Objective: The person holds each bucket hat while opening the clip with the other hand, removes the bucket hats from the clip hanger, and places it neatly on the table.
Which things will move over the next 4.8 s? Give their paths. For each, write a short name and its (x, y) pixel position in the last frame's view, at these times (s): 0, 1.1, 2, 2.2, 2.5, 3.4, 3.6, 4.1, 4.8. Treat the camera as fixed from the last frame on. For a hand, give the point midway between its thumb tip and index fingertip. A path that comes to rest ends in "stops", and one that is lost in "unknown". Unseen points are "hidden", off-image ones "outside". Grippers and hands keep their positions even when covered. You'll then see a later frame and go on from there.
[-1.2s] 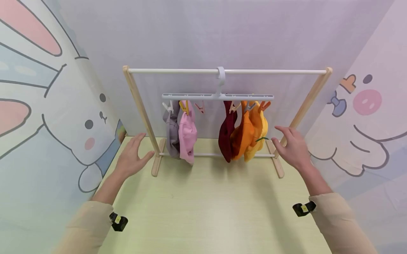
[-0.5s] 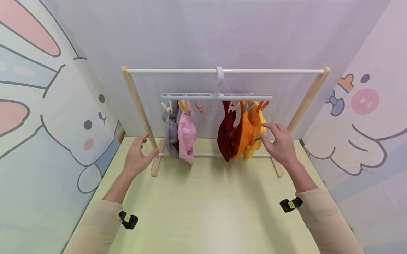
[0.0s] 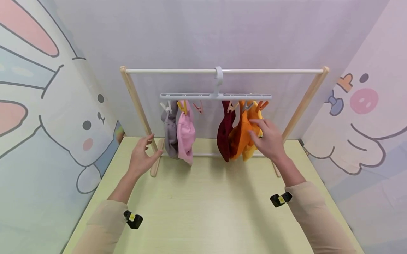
gray bucket hat: (170, 132) (170, 132) (170, 132) (171, 132) (170, 132) (172, 133) (172, 133) (173, 139) (173, 143)
left hand: (155, 143) (164, 144) (169, 141) (169, 141) (168, 141) (171, 148) (171, 149) (173, 154) (176, 159)
right hand: (252, 126) (218, 125) (197, 126) (194, 127) (190, 127) (181, 126) (179, 124) (176, 122) (172, 123)

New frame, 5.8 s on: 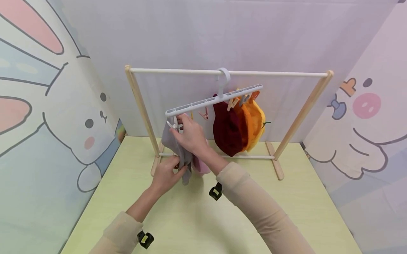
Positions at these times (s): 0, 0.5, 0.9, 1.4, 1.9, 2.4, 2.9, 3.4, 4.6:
gray bucket hat: (178, 150) (179, 151) (179, 153) (180, 154) (183, 157) (187, 163) (187, 173) (179, 172) (154, 175)
left hand: (182, 169) (184, 174) (184, 174) (183, 172) (181, 170) (180, 169) (179, 169) (171, 168) (145, 171)

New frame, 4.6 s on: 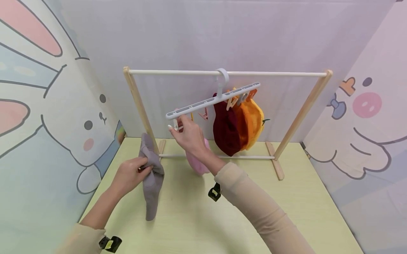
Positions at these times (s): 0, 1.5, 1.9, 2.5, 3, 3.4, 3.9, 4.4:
gray bucket hat: (153, 176) (121, 175) (120, 176) (126, 177) (132, 175) (127, 168) (113, 178) (112, 182)
left hand: (144, 172) (115, 163) (112, 164) (119, 167) (127, 173) (130, 177) (130, 183) (130, 189)

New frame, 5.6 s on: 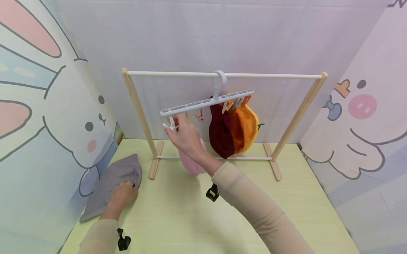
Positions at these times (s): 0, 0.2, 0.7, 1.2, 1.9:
left hand: (131, 191) (131, 192) (132, 186) (133, 178) (135, 173)

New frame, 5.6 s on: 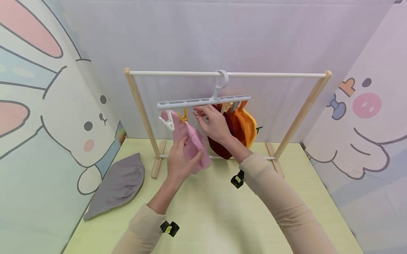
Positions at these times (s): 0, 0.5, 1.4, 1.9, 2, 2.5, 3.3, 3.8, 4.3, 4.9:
pink bucket hat: (191, 143) (192, 141) (192, 143) (190, 144) (190, 144) (194, 148) (195, 151) stops
left hand: (194, 145) (199, 145) (190, 149) (188, 151) (188, 153) (189, 157) (190, 158) (190, 154) (188, 154) (185, 157)
right hand: (195, 112) (194, 113) (189, 115) (186, 116) (185, 117) (185, 119) (186, 121) (188, 121) stops

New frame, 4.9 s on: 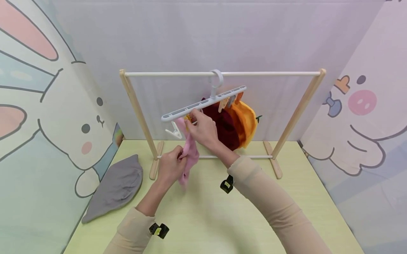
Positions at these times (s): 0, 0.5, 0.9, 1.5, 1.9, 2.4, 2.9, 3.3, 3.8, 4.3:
pink bucket hat: (189, 152) (184, 159) (181, 161) (174, 164) (168, 166) (161, 168) (155, 172) (151, 172) (147, 175) (157, 177)
left hand: (182, 157) (178, 160) (175, 159) (167, 161) (162, 163) (153, 164) (147, 165) (142, 165) (140, 163) (153, 165)

